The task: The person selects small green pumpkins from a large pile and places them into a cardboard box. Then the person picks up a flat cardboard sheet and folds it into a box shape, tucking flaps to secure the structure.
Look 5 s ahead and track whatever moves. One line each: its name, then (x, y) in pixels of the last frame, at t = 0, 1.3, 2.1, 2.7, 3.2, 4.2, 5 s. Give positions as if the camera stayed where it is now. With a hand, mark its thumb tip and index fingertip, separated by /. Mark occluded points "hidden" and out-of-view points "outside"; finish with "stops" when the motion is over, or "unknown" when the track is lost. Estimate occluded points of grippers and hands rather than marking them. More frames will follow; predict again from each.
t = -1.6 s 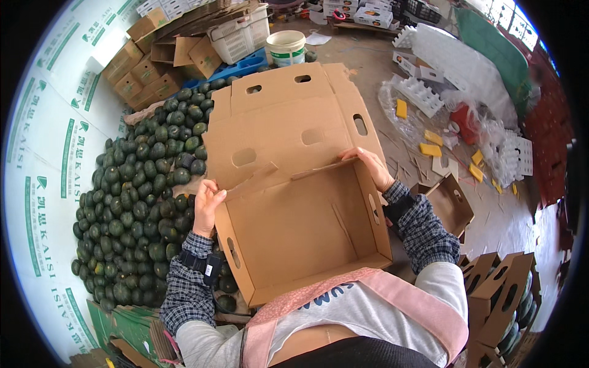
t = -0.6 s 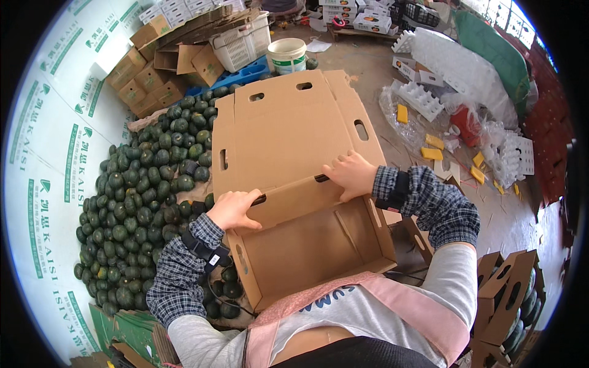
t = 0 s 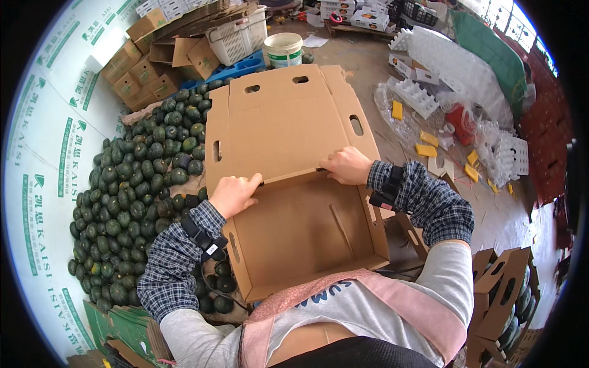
brown cardboard tray box: (304, 235) (458, 182) (455, 202) stops
brown cardboard tray box: (285, 132) (291, 157) (289, 151) (292, 186) (302, 188) (291, 181) (300, 217)
left hand: (248, 193)/(252, 182) (227, 219)/(219, 203) (208, 209)/(214, 203) (154, 188)/(164, 180) (209, 316)/(223, 249) (261, 265)/(266, 248) (215, 178)/(222, 174)
right hand: (333, 173)/(330, 167) (456, 227)/(460, 231) (382, 168)/(388, 165) (428, 139)/(419, 132) (449, 233)/(394, 216) (346, 247)/(341, 236) (352, 148)/(333, 158)

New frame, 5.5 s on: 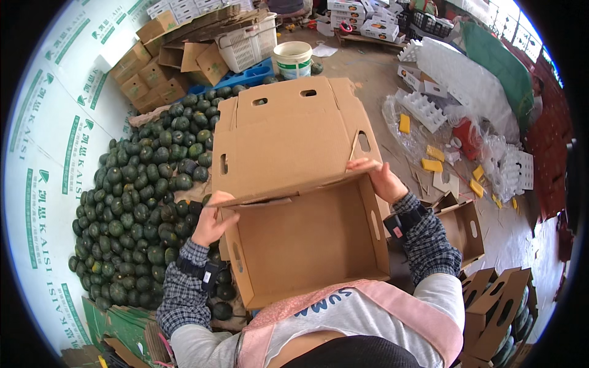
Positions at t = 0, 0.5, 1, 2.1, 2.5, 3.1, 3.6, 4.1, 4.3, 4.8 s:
brown cardboard tray box: (304, 239) (306, 244) (307, 244) (453, 211) stops
brown cardboard tray box: (293, 143) (293, 143) (293, 143) (296, 169) (306, 173) (343, 240) (338, 214) (302, 198) (296, 193) (296, 227)
left hand: (236, 215)/(235, 200) (253, 223)/(256, 193) (255, 200)/(259, 189) (229, 216)/(222, 203) (188, 207)/(190, 192) (167, 237)/(170, 221) (191, 304)/(195, 248) (215, 264)/(196, 238) (245, 241)/(247, 225) (276, 301)/(279, 290)
right hand: (375, 168)/(359, 170) (340, 205)/(332, 178) (324, 190)/(321, 180) (381, 181)/(396, 167) (404, 177)/(392, 167) (378, 231)/(387, 229) (409, 267)/(361, 221) (403, 248)/(385, 216) (365, 220)/(374, 201) (358, 263)/(359, 249)

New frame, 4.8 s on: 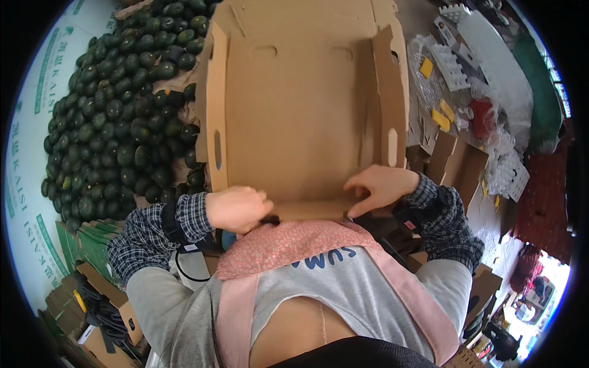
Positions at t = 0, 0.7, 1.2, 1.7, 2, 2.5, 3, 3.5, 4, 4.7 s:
brown cardboard tray box: (299, 133) (308, 120) (298, 153) (299, 149) (306, 165) (308, 154) (473, 184) (470, 201) stops
brown cardboard tray box: (304, 17) (304, 17) (304, 17) (304, 17) (304, 17) (304, 17) (308, 74) (302, 70) (302, 63) (307, 129)
left hand: (254, 217)/(259, 204) (235, 52)/(223, 58) (217, 109)/(228, 76) (230, 88)/(231, 70) (199, 136)/(231, 120) (241, 90)/(262, 63) (239, 46)/(227, 50) (204, 77)/(188, 72) (213, 95)/(209, 88) (140, 119)/(146, 102)
right hand: (355, 194)/(358, 177) (419, 80)/(422, 71) (408, 92)/(375, 96) (404, 81)/(394, 77) (398, 130)/(397, 133) (352, 97)/(354, 97) (452, 215)/(458, 218) (397, 73)/(401, 76) (383, 95)/(391, 107) (461, 150)/(449, 142)

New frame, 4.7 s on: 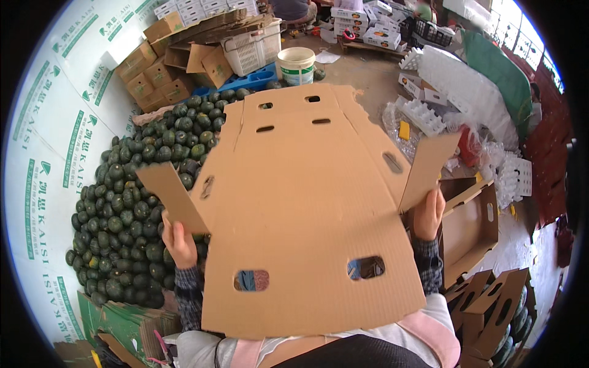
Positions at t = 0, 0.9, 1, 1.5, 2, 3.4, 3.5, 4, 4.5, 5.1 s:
brown cardboard tray box: (304, 221) (299, 184) (297, 183) (309, 227) (309, 245) (484, 204) (476, 230) stops
brown cardboard tray box: (290, 99) (290, 99) (290, 99) (290, 99) (290, 99) (303, 171) (306, 174) (301, 172) (299, 186) (312, 207)
left hand: (174, 221)/(177, 208) (260, 233)/(248, 213) (270, 257)/(265, 224) (275, 262)/(269, 222) (243, 194)/(240, 189) (228, 213)/(217, 194) (230, 213)/(217, 192) (229, 208)/(220, 192) (164, 186)/(170, 174) (227, 272)/(229, 252)
right hand: (433, 189)/(421, 188) (348, 223)/(359, 200) (337, 242)/(344, 218) (371, 228)/(369, 217) (379, 169)/(366, 170) (484, 254)/(487, 256) (478, 267)/(480, 270) (366, 182)/(379, 183) (399, 182)/(393, 166) (372, 249)/(366, 255)

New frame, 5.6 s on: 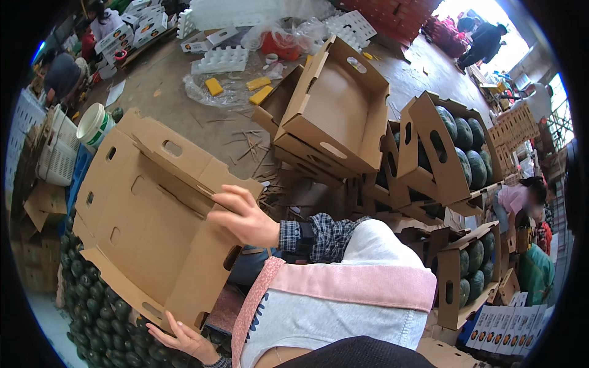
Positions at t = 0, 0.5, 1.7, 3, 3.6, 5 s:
brown cardboard tray box: (166, 235) (158, 240) (171, 253) (220, 269) (217, 269) (220, 124)
brown cardboard tray box: (110, 170) (110, 170) (110, 170) (110, 170) (110, 170) (153, 227)
left hand: (178, 320)/(157, 317) (209, 320)/(171, 291) (223, 331)/(216, 310) (162, 315)/(141, 296) (157, 283)/(141, 266) (147, 316)/(145, 310)
right hand: (223, 234)/(213, 217) (234, 272)/(189, 254) (252, 260)/(246, 260) (199, 219)/(191, 209) (191, 209)/(184, 205) (215, 164)/(226, 159)

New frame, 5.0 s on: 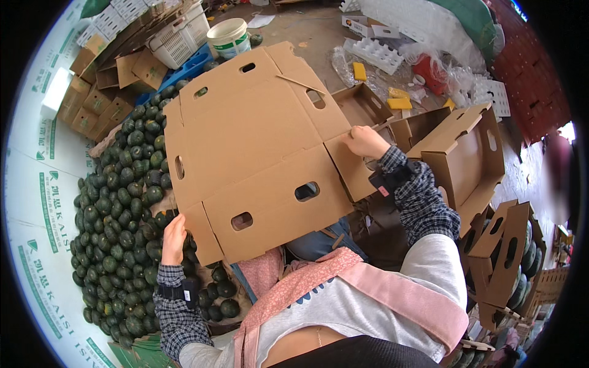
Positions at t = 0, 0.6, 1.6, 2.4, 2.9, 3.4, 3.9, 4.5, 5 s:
brown cardboard tray box: (258, 152) (258, 177) (257, 173) (267, 192) (270, 197) (266, 212) (272, 224) (253, 165) (376, 80)
thin cardboard strip: (299, 84) (299, 84) (299, 84) (282, 172) hidden hidden hidden hidden hidden
left hand: (181, 217)/(181, 211) (141, 224)/(144, 214) (247, 251)/(231, 229) (190, 181)/(168, 170) (189, 208)/(190, 190) (175, 198)/(172, 187) (202, 233)/(191, 197) (167, 188)/(146, 172) (198, 225)/(182, 213)
right hand: (343, 140)/(353, 142) (385, 120)/(378, 119) (331, 201)/(338, 176) (295, 168)/(290, 166) (355, 148)/(355, 131) (304, 139)/(303, 127) (296, 181)/(294, 166) (309, 121)/(308, 111) (367, 111)/(375, 116)

